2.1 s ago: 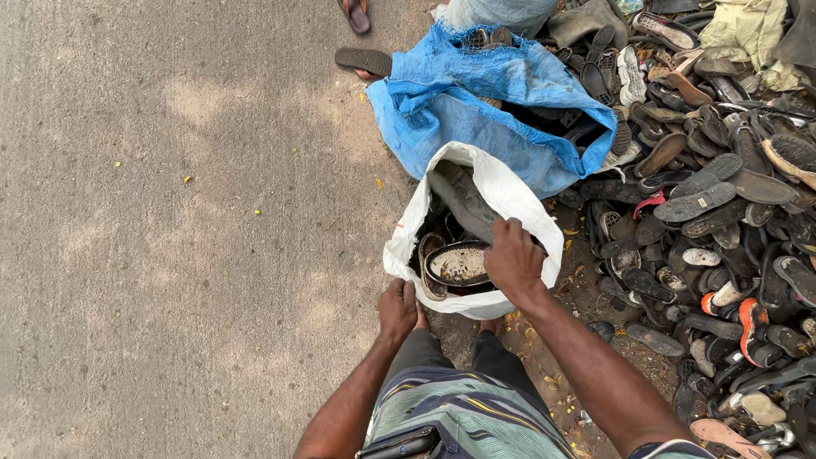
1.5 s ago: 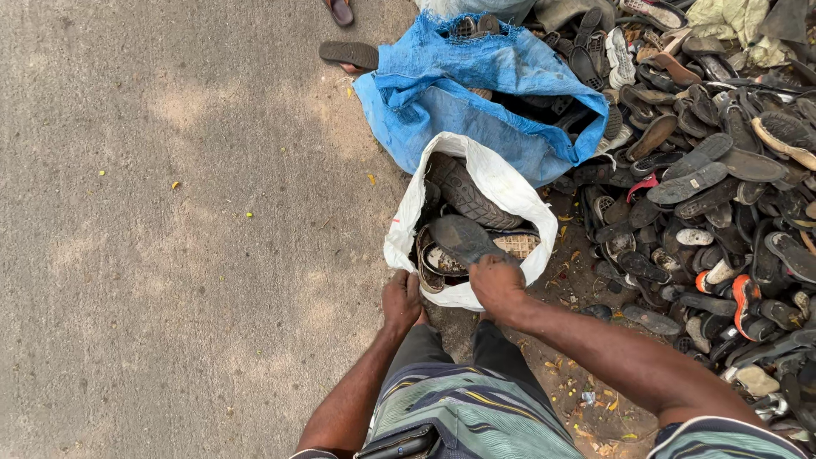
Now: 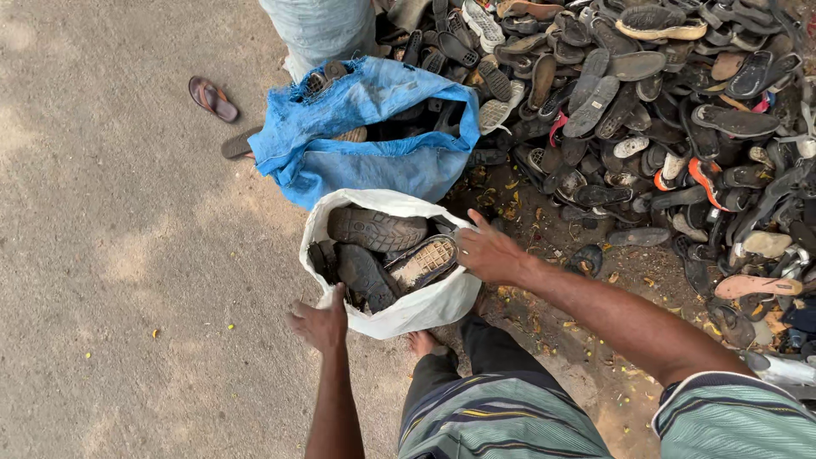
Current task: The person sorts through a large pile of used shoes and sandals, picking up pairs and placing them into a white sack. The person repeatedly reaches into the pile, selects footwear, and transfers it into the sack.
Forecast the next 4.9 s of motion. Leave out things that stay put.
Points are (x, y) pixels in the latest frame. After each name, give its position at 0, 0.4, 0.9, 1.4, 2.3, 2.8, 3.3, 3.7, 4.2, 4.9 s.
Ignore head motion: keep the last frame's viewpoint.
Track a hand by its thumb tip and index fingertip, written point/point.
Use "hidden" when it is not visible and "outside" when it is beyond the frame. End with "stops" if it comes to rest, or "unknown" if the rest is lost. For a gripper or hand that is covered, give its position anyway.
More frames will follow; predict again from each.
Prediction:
white sack with red print: (389, 264) (403, 244) (408, 246) (397, 236) (354, 216) (329, 234) (416, 192) stops
off-white sack with orange mark: hidden hidden hidden hidden hidden hidden outside outside outside (684, 433)
left hand: (342, 291)/(296, 301) (330, 293)/(326, 290) (326, 293)/(338, 311) (307, 256)/(312, 273) (355, 231)/(307, 217) (287, 215)/(279, 224) (511, 306)/(506, 287) (491, 364)/(490, 352) (486, 368)/(480, 356) (654, 377)/(651, 332)
right hand: (471, 266)/(469, 262) (443, 275)/(454, 271) (468, 295)/(478, 298) (501, 331)/(492, 325) (413, 277)/(413, 255) (638, 399)/(648, 402) outside outside outside (697, 439)/(715, 428)

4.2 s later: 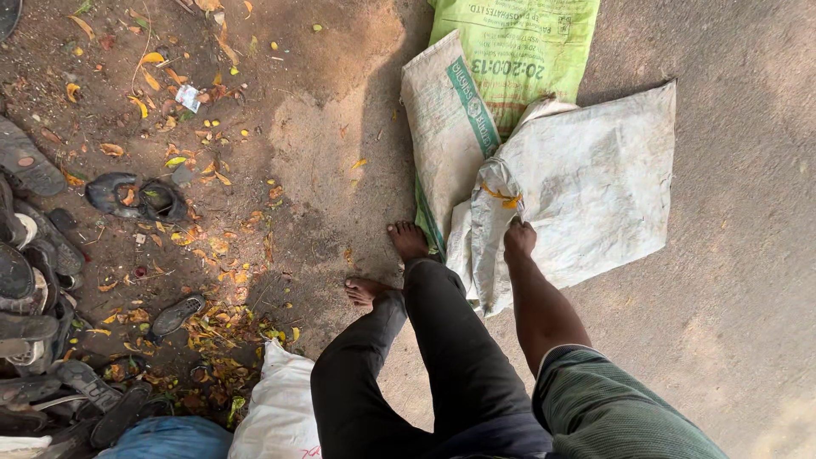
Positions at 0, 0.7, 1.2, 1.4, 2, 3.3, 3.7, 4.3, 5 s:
off-white sack with orange mark: (574, 191) (267, 149) (34, 242) (69, 278) (61, 260) (48, 350) (46, 367) (73, 346) (126, 348)
left hand: (319, 433)/(310, 438) outside outside outside outside outside outside outside outside
right hand: (511, 211)/(515, 220) outside outside outside outside outside outside outside outside

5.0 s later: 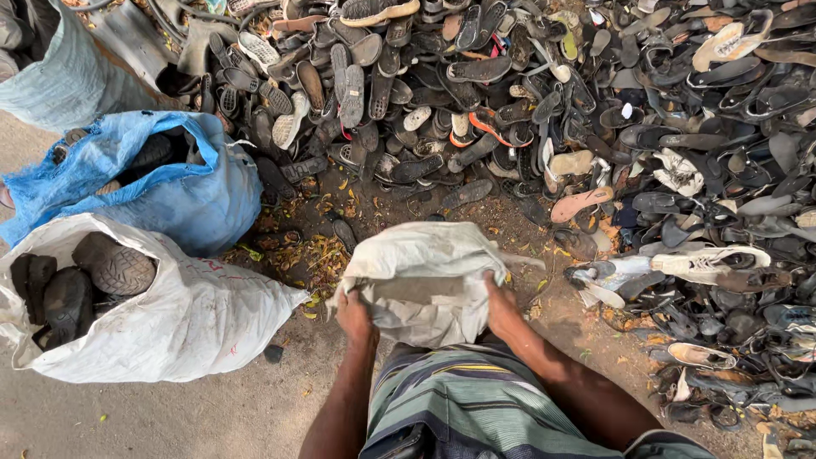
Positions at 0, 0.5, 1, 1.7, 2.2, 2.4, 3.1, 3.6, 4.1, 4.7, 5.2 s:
off-white sack with orange mark: (423, 283) (448, 287) (410, 249) (418, 306) (294, 286) (306, 300) (347, 288) (350, 301) (359, 289) (361, 269) (349, 306)
black treaded sole: (417, 168) (417, 168) (417, 168) (417, 168) (417, 168) (417, 168) (417, 168) (417, 168) (384, 187) (332, 214) (352, 311)
left hand: (354, 293)/(357, 291) (332, 289)/(335, 289) (381, 274)/(385, 265) (407, 321)/(380, 297) (275, 314)/(266, 322) (288, 323)/(279, 335) (335, 304)/(334, 326) (336, 334)/(329, 353) (328, 316)/(334, 331) (341, 291)/(343, 302) (336, 345)/(337, 359)
right hand: (483, 282)/(479, 273) (542, 235)/(531, 243) (439, 276)/(431, 275) (449, 279)/(445, 274) (503, 376)/(516, 376) (517, 377)/(527, 383) (462, 269)/(455, 266) (371, 268)/(362, 265) (400, 193)/(395, 181) (338, 219)/(336, 213) (314, 245)/(313, 245)

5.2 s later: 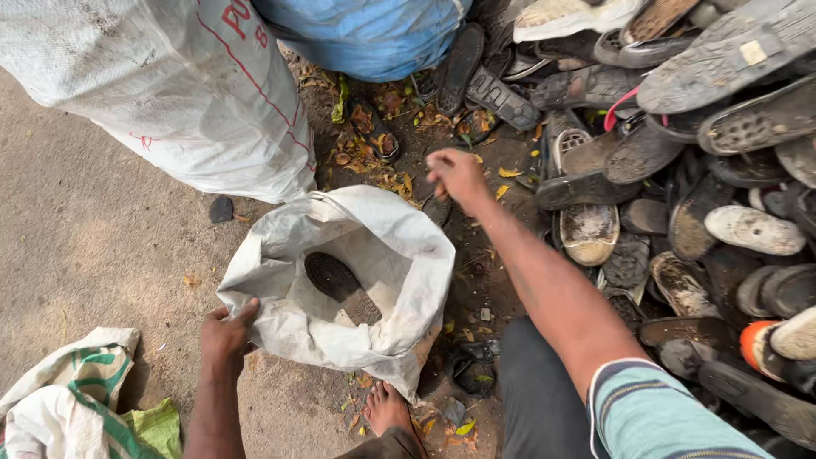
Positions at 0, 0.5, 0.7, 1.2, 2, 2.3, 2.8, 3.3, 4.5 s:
off-white sack with orange mark: (344, 283) (326, 294) (348, 293) (329, 283) (338, 286) (348, 290) (369, 283) (366, 294) (396, 304)
grey sole with grid heel: (436, 210) (423, 219) (461, 167) (317, 294) (317, 294) (317, 294) (317, 294) (317, 294) hidden
long black sole: (459, 69) (459, 69) (459, 69) (459, 69) (459, 69) (459, 69) (470, 60) (366, 140) (388, 317)
small dark worn sole: hidden hidden hidden hidden (486, 289) (489, 270) (483, 231) stops
left hand: (256, 304)/(235, 312) (230, 312)/(213, 313) (255, 302)/(232, 298) (244, 300)/(220, 301) (251, 304)/(230, 301) (258, 306)/(245, 310) (278, 320)/(249, 324) (277, 337)/(242, 336) (303, 283)/(279, 289)
right hand: (430, 168)/(428, 164) (433, 225)/(428, 213) (452, 166)/(458, 162) (534, 243)/(536, 236) (491, 258)/(497, 244) (503, 262)/(514, 252) (454, 69)/(470, 64) (371, 139)/(379, 144) (413, 324)/(409, 312)

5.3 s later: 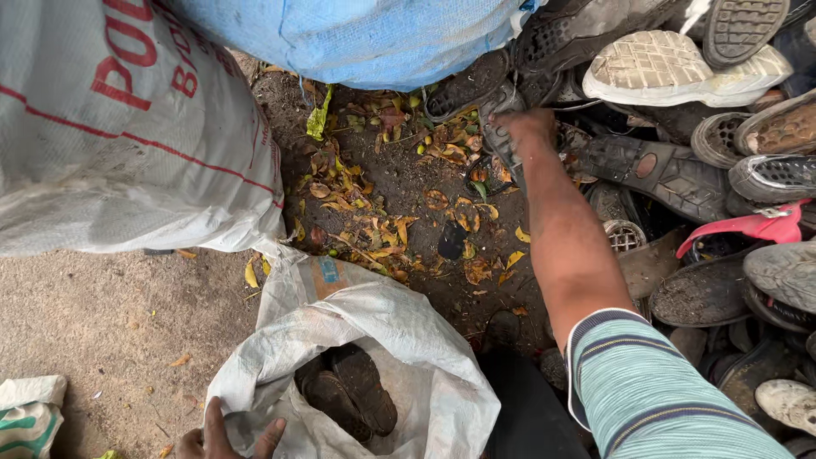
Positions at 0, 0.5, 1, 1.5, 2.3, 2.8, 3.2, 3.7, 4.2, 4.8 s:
off-white sack with orange mark: (354, 370) (349, 370) (349, 369) (368, 395) (380, 378) (358, 346) (363, 356) (349, 397) (362, 406) (268, 410)
bunch of grey patterned soles: (507, 131) (460, 133) (466, 133) (510, 237) (378, 358) stops
black and cream sole bunch: hidden hidden hidden hidden (551, 140) (516, 97) (505, 164) outside (368, 376) (380, 329)
left hand: (273, 425)/(210, 405) (267, 430)/(207, 419) (272, 426)/(211, 408) (284, 416)/(190, 406) (285, 420)/(224, 379) (273, 392)/(220, 359) (276, 407)/(220, 375) (387, 454)/outside outside outside
right hand: (493, 124)/(507, 128) (477, 136)/(468, 118) (487, 145)/(460, 129) (481, 308)/(496, 258) (489, 182)/(485, 157) (519, 135)/(545, 109) (501, 172)/(516, 169) (400, 437)/(424, 419) (361, 342)/(374, 320) (470, 398)/(468, 378)

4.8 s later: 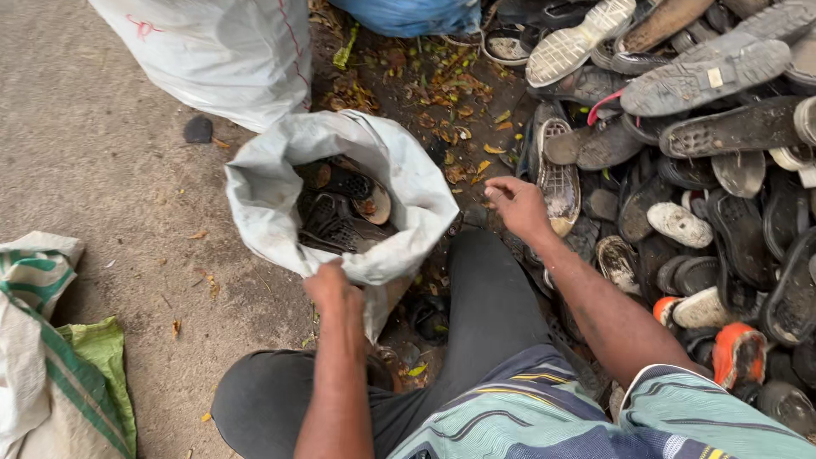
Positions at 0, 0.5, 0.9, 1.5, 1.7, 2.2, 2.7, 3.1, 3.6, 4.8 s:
off-white sack with orange mark: (338, 204) (359, 185) (386, 172) (405, 211) (407, 205) (394, 217) (382, 207) (377, 200) (365, 201) (411, 207)
small dark worn sole: (472, 219) (472, 246) (467, 224) (537, 178) (524, 190) (488, 220) (360, 249) (360, 249) (360, 249) hidden
dirty white waffle sole: (558, 176) (558, 176) (558, 176) (559, 170) (547, 185) (504, 218) (353, 189) stops
left hand: (341, 261)/(335, 260) (352, 239)/(351, 244) (360, 230)/(349, 224) (379, 268)/(335, 280) (372, 233)/(327, 224) (341, 210)/(294, 200) (285, 220)/(272, 205) (318, 197)/(274, 169) (310, 190)/(271, 178) (378, 157)/(347, 138)
right hand: (487, 195)/(485, 187) (464, 251)/(451, 241) (481, 233)/(483, 220) (538, 189)/(566, 180) (528, 198)/(550, 195) (519, 218)/(523, 216) (367, 220)/(376, 216) (521, 209)/(529, 200) (547, 237)/(596, 228) (723, 106)/(717, 125)

